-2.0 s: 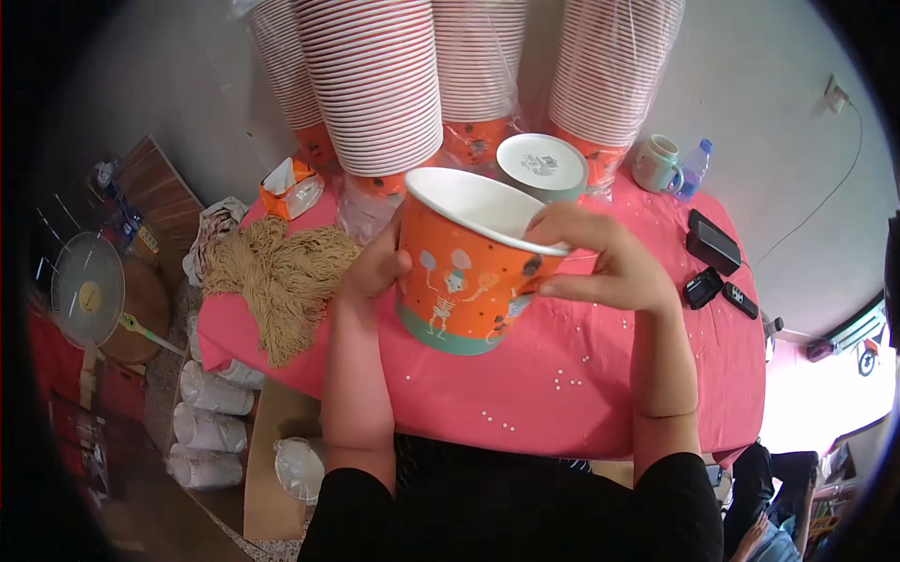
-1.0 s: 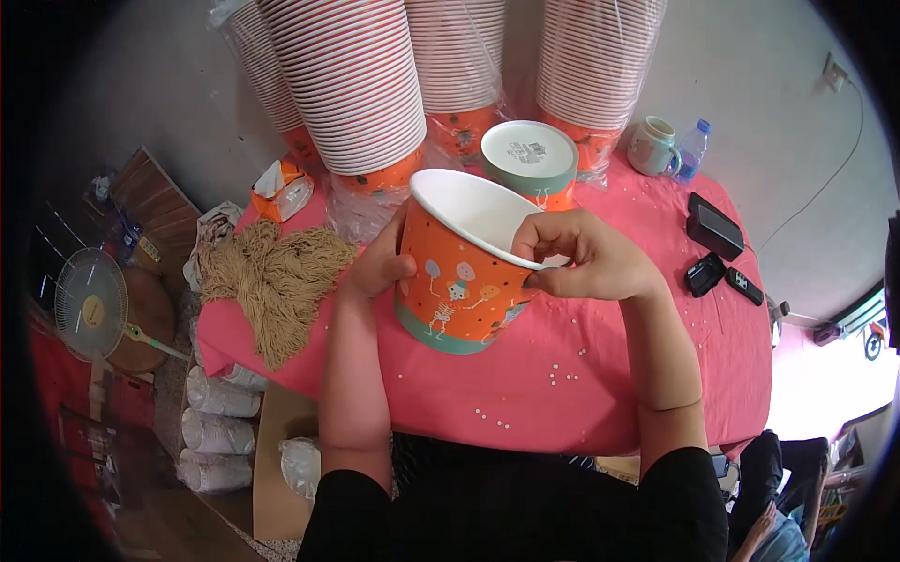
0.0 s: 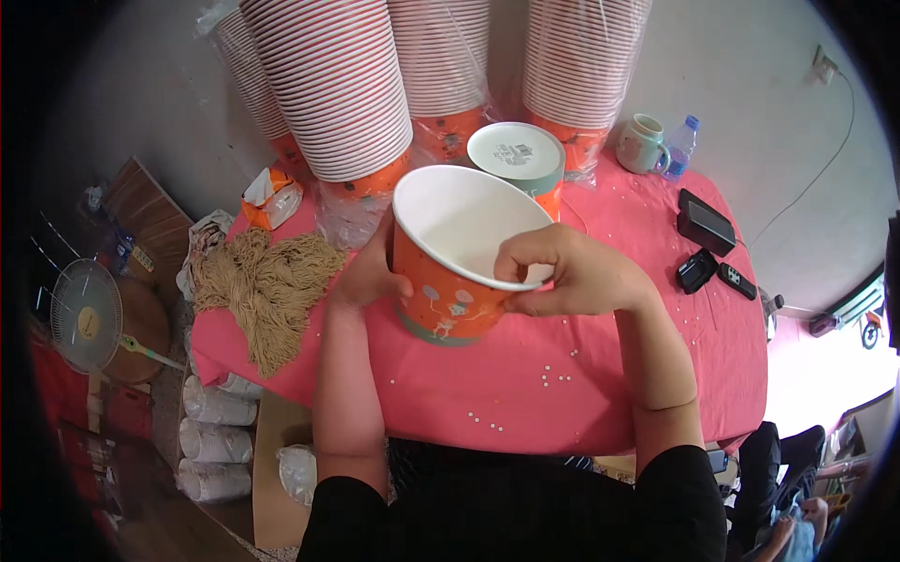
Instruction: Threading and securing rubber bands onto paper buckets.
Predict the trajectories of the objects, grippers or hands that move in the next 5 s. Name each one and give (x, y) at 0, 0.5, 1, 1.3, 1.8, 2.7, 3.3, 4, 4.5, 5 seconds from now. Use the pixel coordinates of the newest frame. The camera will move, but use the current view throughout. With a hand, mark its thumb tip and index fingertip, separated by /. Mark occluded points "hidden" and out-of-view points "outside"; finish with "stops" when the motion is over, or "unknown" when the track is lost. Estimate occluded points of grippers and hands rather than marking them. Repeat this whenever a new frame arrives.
orange Halloween paper bucket: (464, 257) (468, 276) (479, 278) (448, 236) (445, 238) (451, 219) (475, 247) (469, 264) (488, 253) (501, 289)
left hand: (409, 294)/(409, 192) (400, 265)/(417, 198) (459, 350)/(430, 193) (510, 318)/(463, 214) (481, 313)/(426, 190) (482, 285)/(436, 194) (473, 300)/(403, 176) (407, 285)/(412, 217) (434, 288)/(437, 220) (439, 266)/(446, 246)
right hand: (510, 306)/(517, 290) (537, 342)/(527, 336) (515, 346)/(488, 285) (477, 305)/(452, 250) (500, 276)/(474, 250) (489, 266)/(487, 253) (512, 312)/(492, 275) (556, 179)/(567, 142) (555, 179)/(554, 152) (508, 376)/(494, 351)

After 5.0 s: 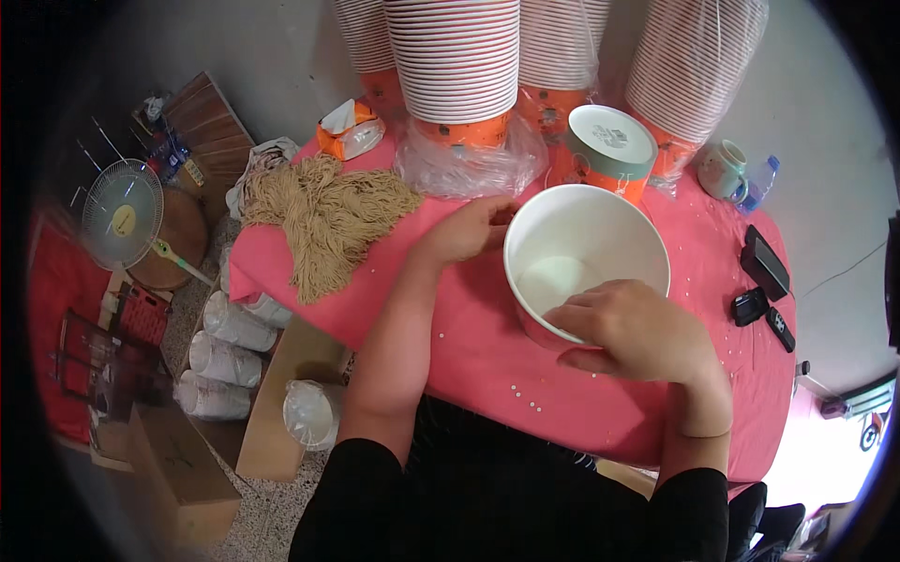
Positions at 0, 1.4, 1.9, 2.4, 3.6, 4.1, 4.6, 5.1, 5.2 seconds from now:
orange Halloween paper bucket: (582, 267) (564, 247) (566, 247) (567, 248) (565, 244) (577, 247) stops
tan string: hidden hidden (497, 299) (505, 291) (512, 284) (505, 281) (545, 253) (601, 278) (608, 267)
left hand: (521, 230)/(530, 213) (397, 227)/(393, 221) (496, 309)/(493, 301) (498, 300)/(493, 300) (506, 290)/(499, 292) (495, 296)/(490, 280) (464, 281)/(463, 269) (416, 320)/(429, 315) (411, 336)/(424, 337)
right hand: (576, 353)/(569, 324) (576, 324)/(567, 296) (574, 319)/(573, 292) (567, 315)/(572, 289) (536, 280)/(524, 275) (551, 279)/(542, 277) (634, 243)/(636, 235) (770, 190)/(768, 182) (779, 189)/(777, 184)

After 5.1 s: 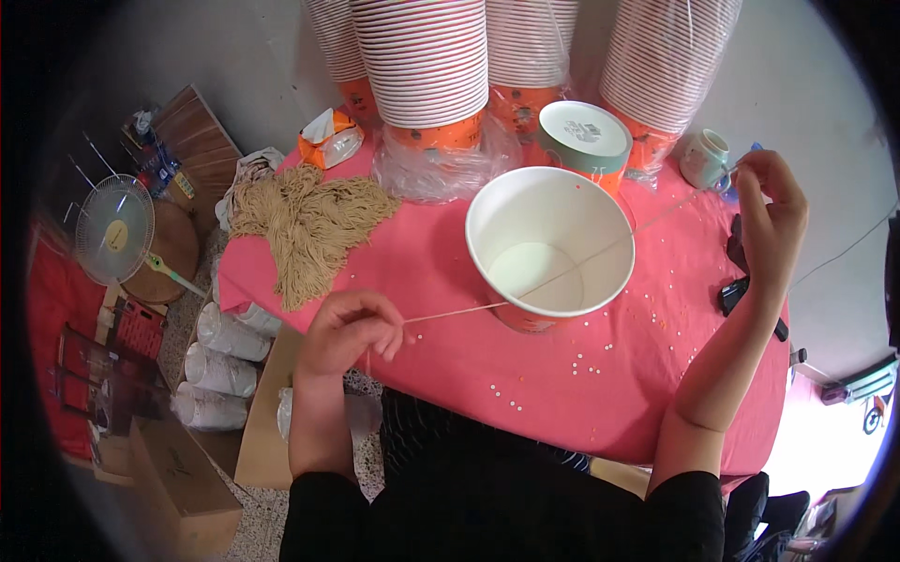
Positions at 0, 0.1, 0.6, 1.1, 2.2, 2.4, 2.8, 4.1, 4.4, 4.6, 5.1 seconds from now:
tan string: (562, 274) (569, 262) (528, 309) (511, 324) (524, 253) (532, 257) (533, 245) (532, 232) (526, 238) (518, 243) (517, 239)
left hand: (385, 324)/(397, 319) (380, 341)/(392, 341) (430, 357)/(441, 342) (453, 319)/(456, 311) (481, 235)/(482, 243) (512, 253)/(510, 248) (506, 245)/(505, 243) (519, 222)/(523, 223) (513, 246)/(519, 233) (517, 256)/(521, 240) (508, 240)/(514, 236)
right hand: (744, 172)/(742, 164) (754, 171)/(753, 165) (739, 195)/(733, 181) (605, 284)/(586, 266) (558, 249)/(540, 228) (554, 258)/(529, 239) (554, 236)/(547, 215) (550, 229)/(560, 219) (537, 240)/(545, 229) (533, 241)/(539, 235) (529, 242)/(536, 233)

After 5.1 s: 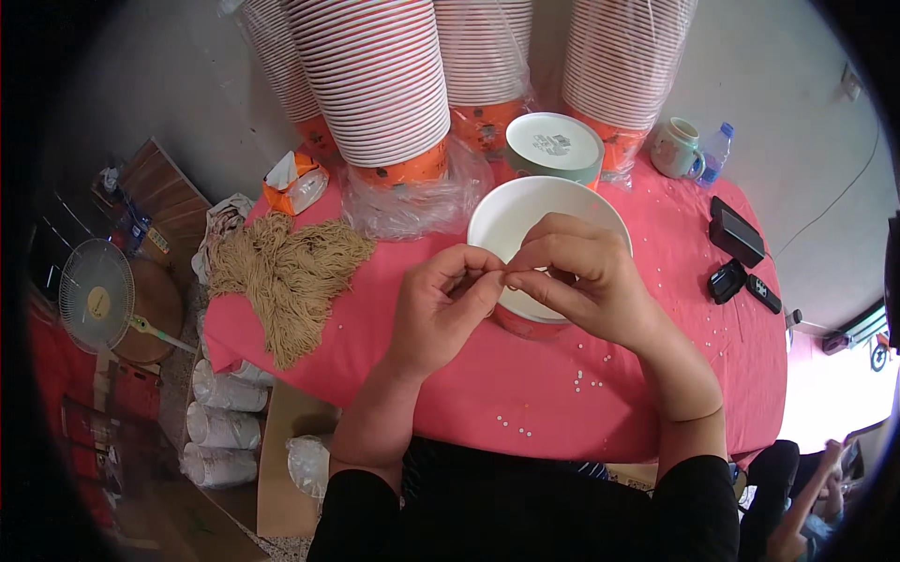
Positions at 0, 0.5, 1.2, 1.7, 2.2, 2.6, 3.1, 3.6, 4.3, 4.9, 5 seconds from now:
right hand: (516, 281)/(522, 271) (518, 280)/(525, 275) (519, 276)/(528, 282) (515, 290)/(518, 273) (513, 292)/(519, 278) (513, 286)/(520, 270) (514, 287)/(518, 269) (526, 276)/(534, 267) (545, 264)/(554, 251) (536, 283)/(533, 274) (533, 285)/(532, 271)

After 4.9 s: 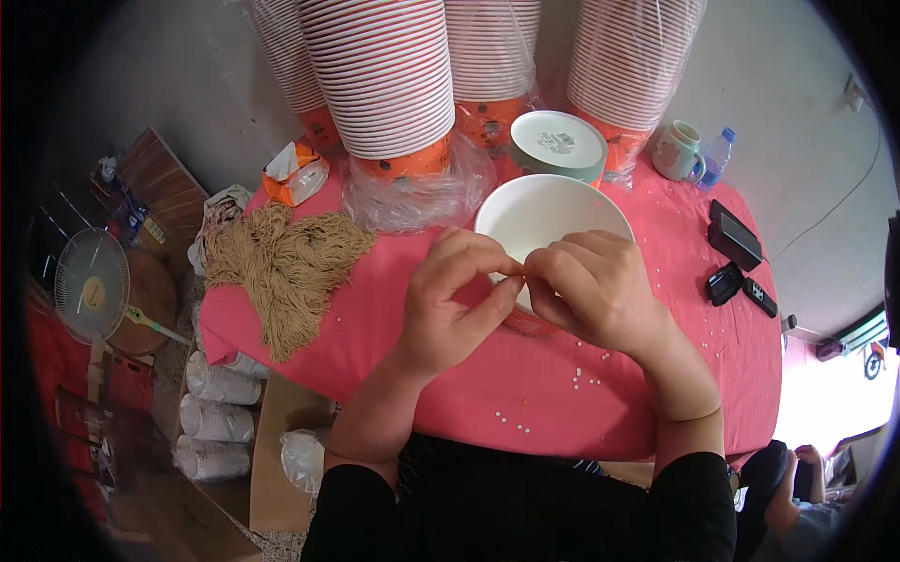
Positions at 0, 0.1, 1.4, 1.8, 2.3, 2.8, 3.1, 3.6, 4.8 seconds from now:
orange Halloween paper bucket: (550, 254) (550, 254) (550, 254) (554, 250) (474, 232) (481, 228) (481, 228) (481, 228) (491, 226)
tan string: (522, 273) (516, 272) (574, 227) (568, 209) (621, 171) (537, 232) (535, 238) (528, 233) (512, 227)
left hand: (511, 285)/(509, 268) (506, 277)/(502, 266) (473, 266)/(476, 251) (509, 282)/(496, 268) (419, 185)/(426, 173) (623, 289)/(619, 258) (555, 267)/(548, 267) (515, 254)/(502, 254) (533, 268)/(522, 257)
right hand: (540, 280)/(538, 270) (537, 281)/(537, 267) (666, 175)/(671, 172) (661, 182)/(667, 177) (780, 189)/(767, 175) (639, 265)/(637, 246) (596, 279)/(590, 254) (593, 261)/(602, 245) (586, 250)/(591, 239)

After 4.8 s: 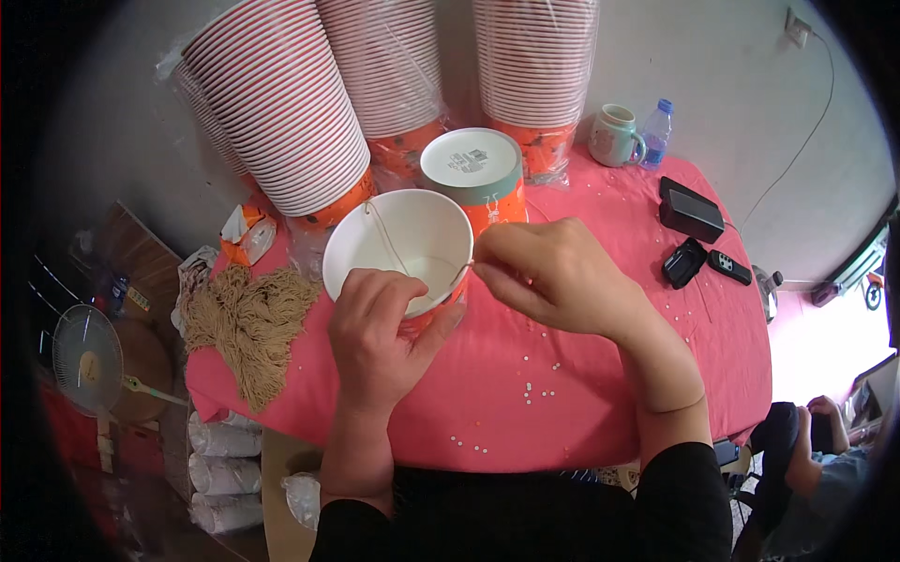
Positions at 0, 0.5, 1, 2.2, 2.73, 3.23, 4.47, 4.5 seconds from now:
orange Halloween paper bucket: (401, 264) (468, 277) (469, 271) (469, 271) (469, 271) (484, 266) (509, 267) (509, 267)
tan string: (404, 267) (484, 278) (475, 245) (462, 248) (468, 260) (487, 248) (520, 241) (521, 241)
left hand: (442, 300)/(424, 292) (458, 344)/(456, 336) (450, 313)/(437, 290) (445, 319)/(439, 308) (425, 310)/(419, 291) (453, 331)/(456, 318) (467, 330)/(473, 317) (467, 331)/(474, 316)
right hand: (485, 274)/(488, 261) (494, 268)/(498, 260) (472, 314)/(483, 299) (460, 328)/(442, 306) (495, 297)/(492, 293) (504, 305)/(501, 303) (510, 326)/(508, 322) (510, 325)/(509, 320)

